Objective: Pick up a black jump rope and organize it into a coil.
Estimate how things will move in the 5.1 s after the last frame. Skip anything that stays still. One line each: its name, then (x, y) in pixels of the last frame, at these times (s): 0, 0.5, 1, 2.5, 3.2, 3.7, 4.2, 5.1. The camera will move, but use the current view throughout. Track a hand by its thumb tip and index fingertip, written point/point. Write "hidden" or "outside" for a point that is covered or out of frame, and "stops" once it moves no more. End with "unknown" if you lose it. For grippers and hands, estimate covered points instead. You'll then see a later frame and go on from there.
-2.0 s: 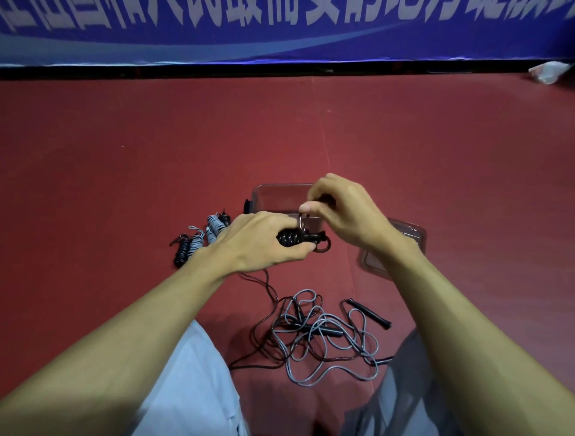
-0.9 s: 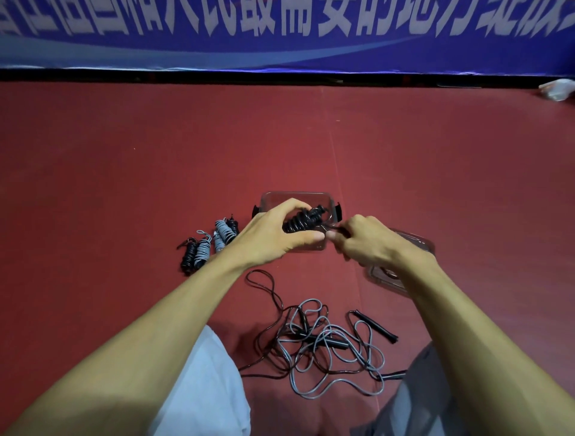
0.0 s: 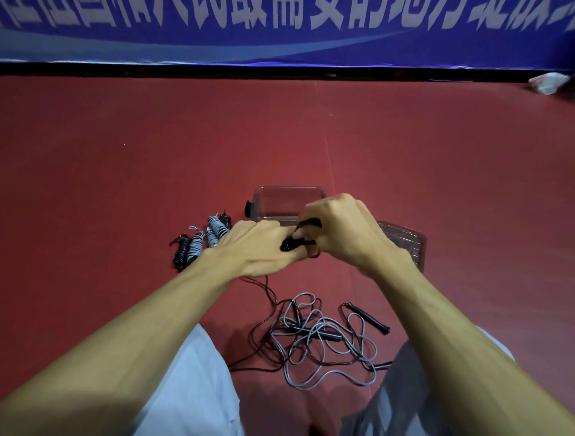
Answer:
coiled black jump rope: (293, 242) (302, 222) (288, 213) (294, 227) (298, 215) (310, 219) (277, 229) (210, 229)
left hand: (317, 246)/(297, 240) (311, 206)/(312, 203) (289, 184)/(304, 189) (297, 192)/(309, 206) (298, 183)/(302, 208) (318, 201)/(312, 212) (287, 202)/(284, 200) (220, 230)/(218, 231)
right hand: (301, 227)/(303, 228) (330, 202)/(315, 202) (312, 202)/(305, 219) (319, 202)/(322, 192) (309, 195)/(309, 177) (334, 183)/(327, 193) (311, 169)/(306, 171) (239, 226)/(235, 222)

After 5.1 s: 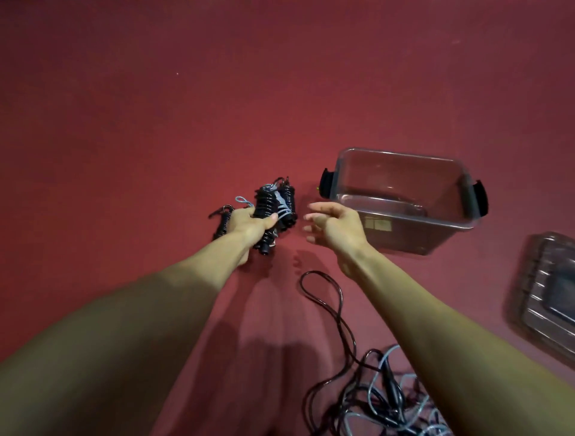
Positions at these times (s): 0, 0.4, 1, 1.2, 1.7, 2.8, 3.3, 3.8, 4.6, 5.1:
coiled black jump rope: (265, 212) (256, 206) (256, 219) stops
loose black jump rope: (353, 369) (353, 369) (353, 369) (353, 369) (467, 386) (494, 302) (489, 249) (508, 209) (451, 218) (516, 242)
left hand: (280, 217)/(276, 218) (270, 220)/(262, 210) (408, 293)/(405, 282) (471, 339)/(470, 329) (509, 380)/(516, 380) outside outside outside outside outside
right hand: (313, 220)/(307, 210) (316, 236)/(308, 230) (438, 282)/(427, 278) (508, 327)/(494, 322) (499, 406)/(505, 394) outside (569, 304)/(574, 350) outside (551, 325)/(507, 294) outside

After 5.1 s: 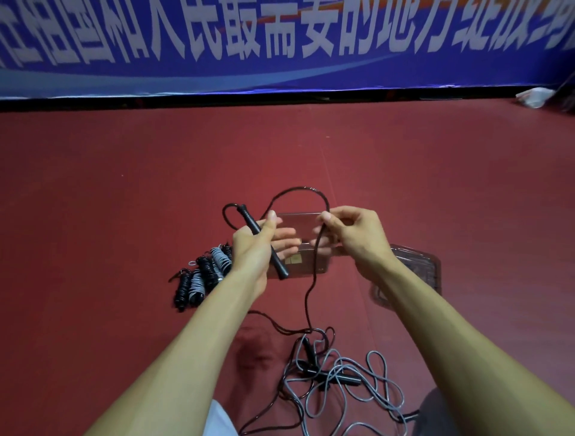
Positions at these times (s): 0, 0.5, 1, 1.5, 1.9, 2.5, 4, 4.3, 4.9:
loose black jump rope: (316, 243) (364, 226) (325, 226) (312, 229) (331, 239) (328, 247) (329, 241) (332, 238) (315, 232)
left hand: (274, 214)/(284, 224) (357, 231)/(369, 236) (311, 207)/(319, 210) (262, 203)/(273, 201) (318, 239)/(331, 235) (312, 219)/(319, 222) (290, 223)/(297, 221) (327, 239)/(333, 236) (292, 201)/(295, 203)
right hand: (322, 215)/(318, 222) (396, 176)/(389, 186) (359, 200)/(352, 204) (311, 235)/(311, 242) (347, 188)/(342, 193) (352, 215)/(340, 214) (353, 201)/(343, 196) (374, 184)/(364, 177) (329, 231)/(316, 228)

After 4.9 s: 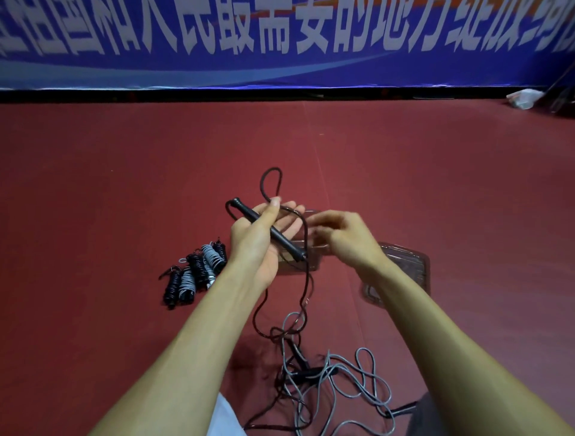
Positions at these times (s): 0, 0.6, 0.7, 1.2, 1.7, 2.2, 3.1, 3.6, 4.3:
loose black jump rope: (303, 232) (305, 239) (303, 242) (320, 243) (289, 244) (277, 239) (310, 251) (293, 243) (310, 250)
left hand: (280, 201)/(283, 202) (270, 210)/(277, 205) (285, 225)/(296, 220) (316, 230)/(319, 230) (261, 198)/(263, 204) (243, 195)/(248, 200) (314, 241)/(319, 247) (263, 200)/(270, 202) (290, 241)/(301, 234)
right hand: (317, 230)/(304, 227) (303, 210)/(300, 212) (313, 199)/(308, 201) (347, 176)/(343, 178) (289, 224)/(294, 238) (284, 230)/(289, 236) (348, 186)/(351, 193) (297, 232)/(287, 244) (312, 197)/(311, 195)

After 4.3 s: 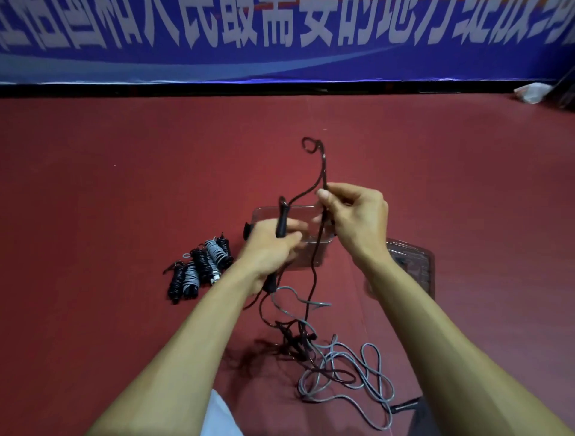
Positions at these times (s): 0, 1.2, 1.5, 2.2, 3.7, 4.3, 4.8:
loose black jump rope: (316, 245) (298, 264) (301, 268) (314, 255) (294, 240) (305, 241) (313, 233)
left hand: (296, 235)/(308, 229) (260, 193)/(271, 195) (278, 210)/(285, 205) (311, 222)/(312, 227) (277, 205)/(278, 210) (294, 212)/(291, 214) (263, 199)/(268, 202)
right hand: (319, 191)/(318, 189) (294, 229)/(296, 237) (312, 206)/(304, 211) (321, 204)/(323, 224) (315, 226)/(323, 224) (310, 220)/(310, 227) (350, 229)/(337, 222)

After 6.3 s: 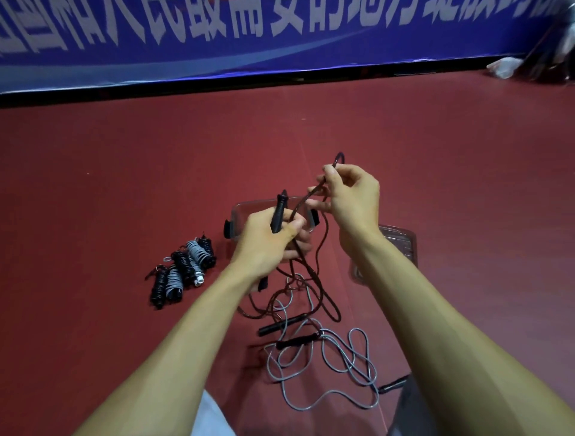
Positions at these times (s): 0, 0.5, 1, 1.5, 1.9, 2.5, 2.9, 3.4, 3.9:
loose black jump rope: (298, 246) (276, 225) (282, 251) (295, 240) (299, 233) (277, 232) (263, 233) (273, 235) (298, 235)
left hand: (298, 220)/(303, 223) (226, 194)/(233, 200) (203, 185)/(222, 188) (294, 229)/(298, 235) (291, 219)/(293, 221) (250, 194)/(253, 195) (208, 201)/(212, 200) (211, 211)/(213, 212) (261, 228)/(267, 229)
right hand: (328, 166)/(323, 172) (277, 237)/(278, 235) (290, 225)/(285, 221) (318, 170)/(318, 165) (316, 179)/(324, 181) (287, 233)/(282, 225) (281, 225)/(280, 233) (313, 229)/(310, 232) (328, 190)/(323, 187)

